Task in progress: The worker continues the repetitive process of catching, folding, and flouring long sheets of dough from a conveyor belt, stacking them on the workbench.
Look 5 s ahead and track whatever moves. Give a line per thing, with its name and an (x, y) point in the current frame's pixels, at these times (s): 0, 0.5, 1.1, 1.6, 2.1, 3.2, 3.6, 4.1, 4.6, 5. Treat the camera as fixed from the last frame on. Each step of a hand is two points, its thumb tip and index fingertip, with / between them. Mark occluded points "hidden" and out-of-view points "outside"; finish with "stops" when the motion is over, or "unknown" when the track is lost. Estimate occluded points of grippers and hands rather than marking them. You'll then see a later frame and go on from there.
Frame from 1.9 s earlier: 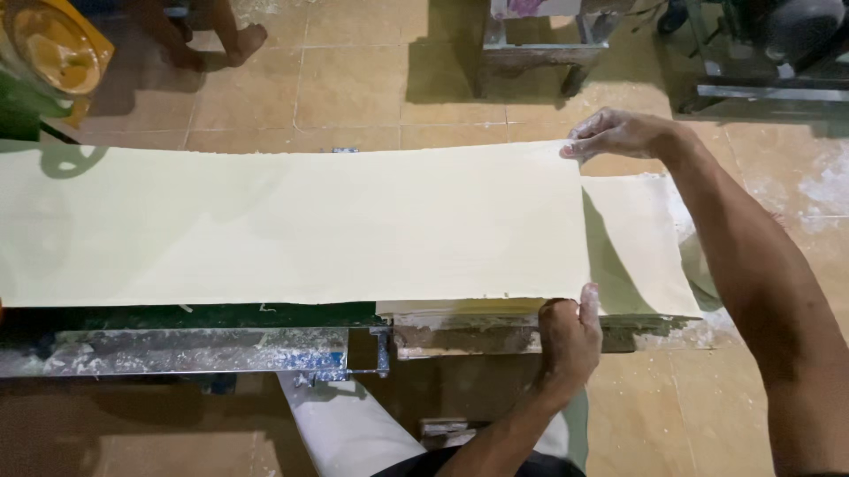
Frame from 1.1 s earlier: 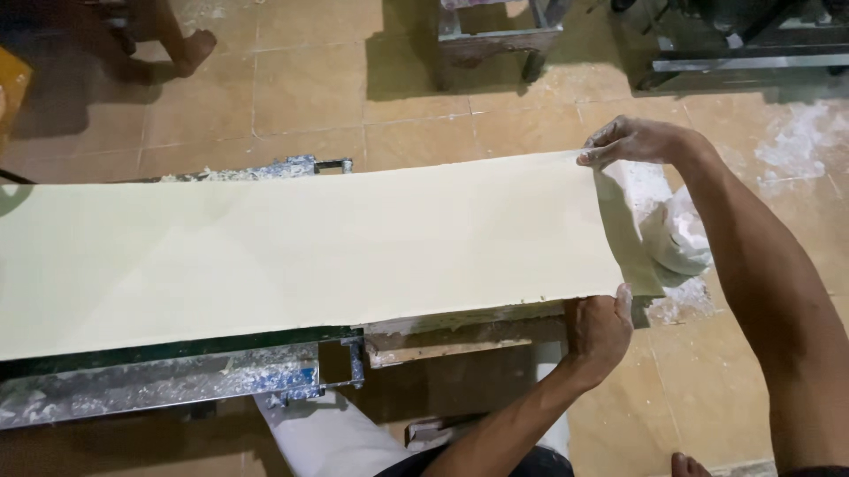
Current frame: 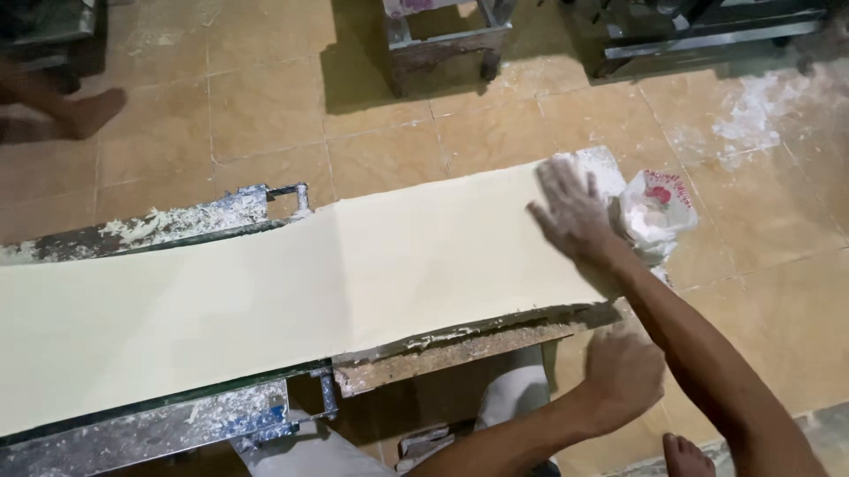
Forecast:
left hand: (647, 371)/(642, 380) (654, 298)/(625, 300) (374, 263)/(363, 237) (424, 326)/(408, 281) (422, 349)/(413, 304) (374, 232)/(358, 204) (392, 285)/(368, 248) (263, 352)/(256, 335) (34, 413)/(41, 448) (55, 434)/(28, 460)
right hand: (530, 203)/(538, 165) (649, 220)/(641, 222) (506, 248)/(514, 211) (521, 284)/(530, 239) (546, 210)/(605, 182) (529, 214)/(558, 185) (572, 239)/(599, 232) (253, 315)/(251, 276) (26, 312)/(41, 292) (53, 301)/(59, 291)

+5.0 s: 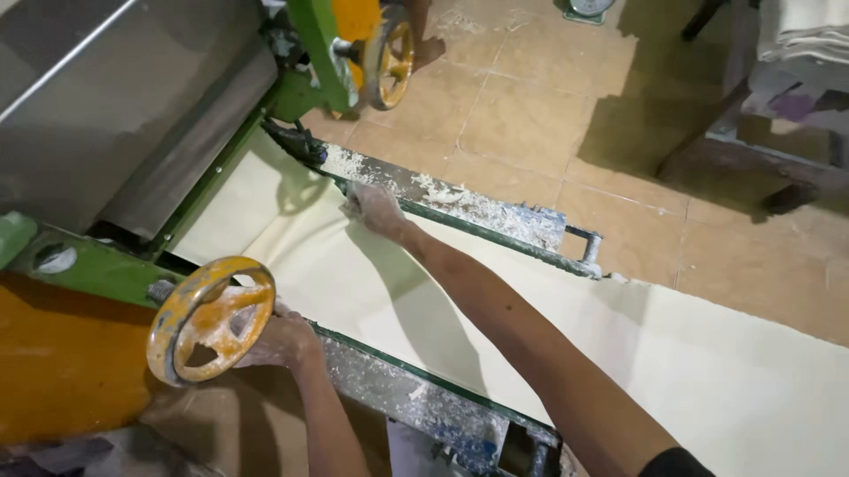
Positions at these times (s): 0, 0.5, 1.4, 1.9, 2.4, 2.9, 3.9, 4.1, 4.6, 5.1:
long pale dough sheet: (252, 205) (270, 212) (406, 272) (483, 314) (549, 333) (566, 338) (559, 347) stops
left hand: (282, 307)/(257, 314) (295, 298)/(299, 291) (572, 368)/(538, 359) outside outside outside outside outside (696, 388)/(675, 343) (688, 418)/(705, 390)
right hand: (345, 207)/(351, 200) (381, 207)/(385, 212) (666, 289)/(666, 296) (844, 348)/(841, 342) outside outside outside outside (807, 416)/outside (686, 433)/(713, 388)

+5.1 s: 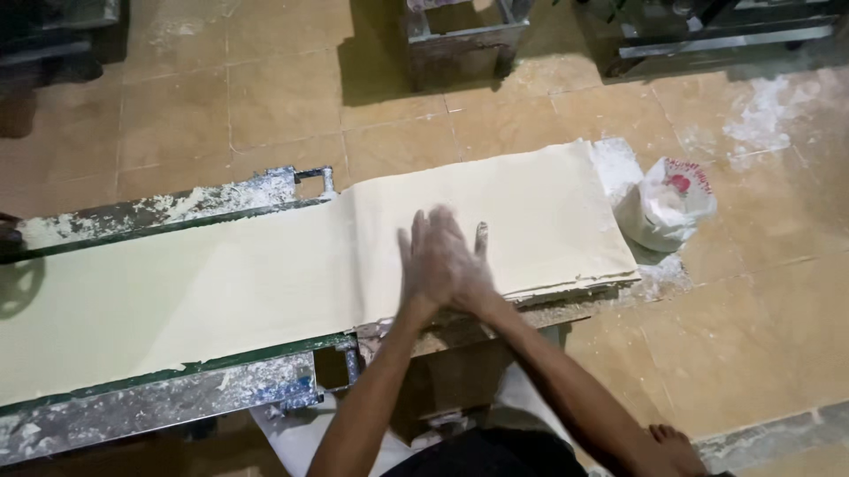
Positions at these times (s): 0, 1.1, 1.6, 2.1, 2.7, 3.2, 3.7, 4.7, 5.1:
long pale dough sheet: hidden hidden hidden outside outside outside (66, 314) (238, 263) (274, 260)
left hand: (429, 256)/(431, 230) (463, 263)/(447, 226) (423, 224)/(406, 189) (431, 273)/(419, 238) (188, 350)/(155, 353) (92, 403)/(92, 405) (194, 310)/(203, 320) (577, 286)/(561, 278) (609, 299)/(589, 270)
right hand: (429, 267)/(431, 225) (475, 257)/(480, 219) (489, 217)/(498, 182) (444, 251)/(443, 220) (129, 307)/(128, 267) (54, 278)/(64, 263) (201, 190)/(188, 170) (502, 139)/(514, 143) (532, 141)/(544, 144)

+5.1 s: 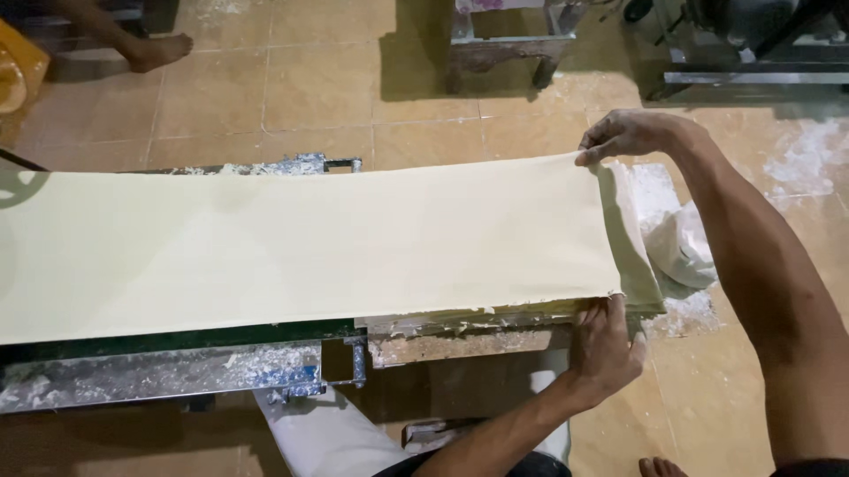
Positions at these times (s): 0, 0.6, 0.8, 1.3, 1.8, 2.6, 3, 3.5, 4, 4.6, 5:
long pale dough sheet: (308, 246) (333, 253) (337, 252) (328, 259) stops
left hand: (639, 335)/(622, 302) (674, 355)/(650, 309) (667, 354)/(654, 310) (656, 359)/(643, 342) (557, 306)/(549, 267) (453, 253)/(446, 218) (400, 255)/(400, 223) (449, 233)/(431, 199) (424, 178)/(412, 173) (360, 261)/(348, 232) (210, 299)/(176, 281)
right hand: (580, 165)/(591, 169) (609, 167)/(612, 166) (617, 168)/(617, 166) (566, 217)/(588, 182) (602, 243)/(619, 217) (507, 232)/(520, 202) (525, 221)/(539, 203) (568, 220)/(598, 192) (540, 180)/(551, 167) (560, 226)/(591, 204) (203, 267)/(199, 231)

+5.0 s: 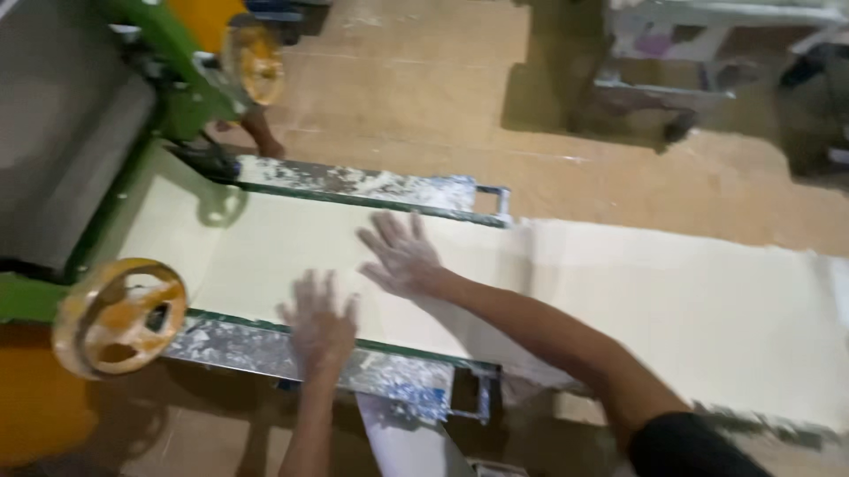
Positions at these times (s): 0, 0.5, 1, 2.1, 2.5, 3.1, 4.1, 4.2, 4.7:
long pale dough sheet: (166, 219) (166, 219) (227, 232) (400, 263) (432, 268) (471, 283) (523, 295) (522, 295) (505, 303)
left hand: (359, 297)/(331, 272) (214, 287)/(208, 313) (320, 294)/(289, 305) (763, 436)/(754, 430) (818, 462)/(804, 458) outside outside outside outside
right hand: (365, 267)/(363, 231) (261, 205)/(272, 196) (344, 189)/(346, 181) (694, 174)/(677, 183) (731, 192)/(719, 203) (785, 229)/(770, 222) (832, 267)/(824, 248) (829, 267)/(821, 249) (780, 321)/(799, 278)

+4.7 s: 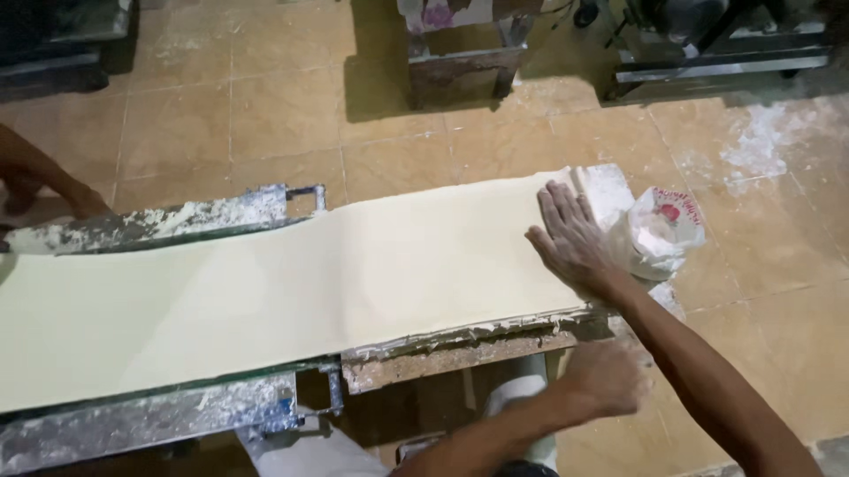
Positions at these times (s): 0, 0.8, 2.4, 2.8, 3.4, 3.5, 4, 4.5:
left hand: (632, 383)/(628, 370) (450, 359)/(460, 351) (446, 319)/(439, 279) (290, 255)/(302, 228) (444, 298)/(436, 264) (450, 286)/(444, 253) (258, 334)/(236, 308) (62, 395)/(54, 411)
right hand: (531, 234)/(541, 193) (662, 235)/(647, 235) (470, 299)/(481, 263) (475, 236)/(485, 216) (457, 288)/(470, 257) (453, 288)/(455, 256) (286, 290)/(293, 250) (41, 289)/(49, 263)

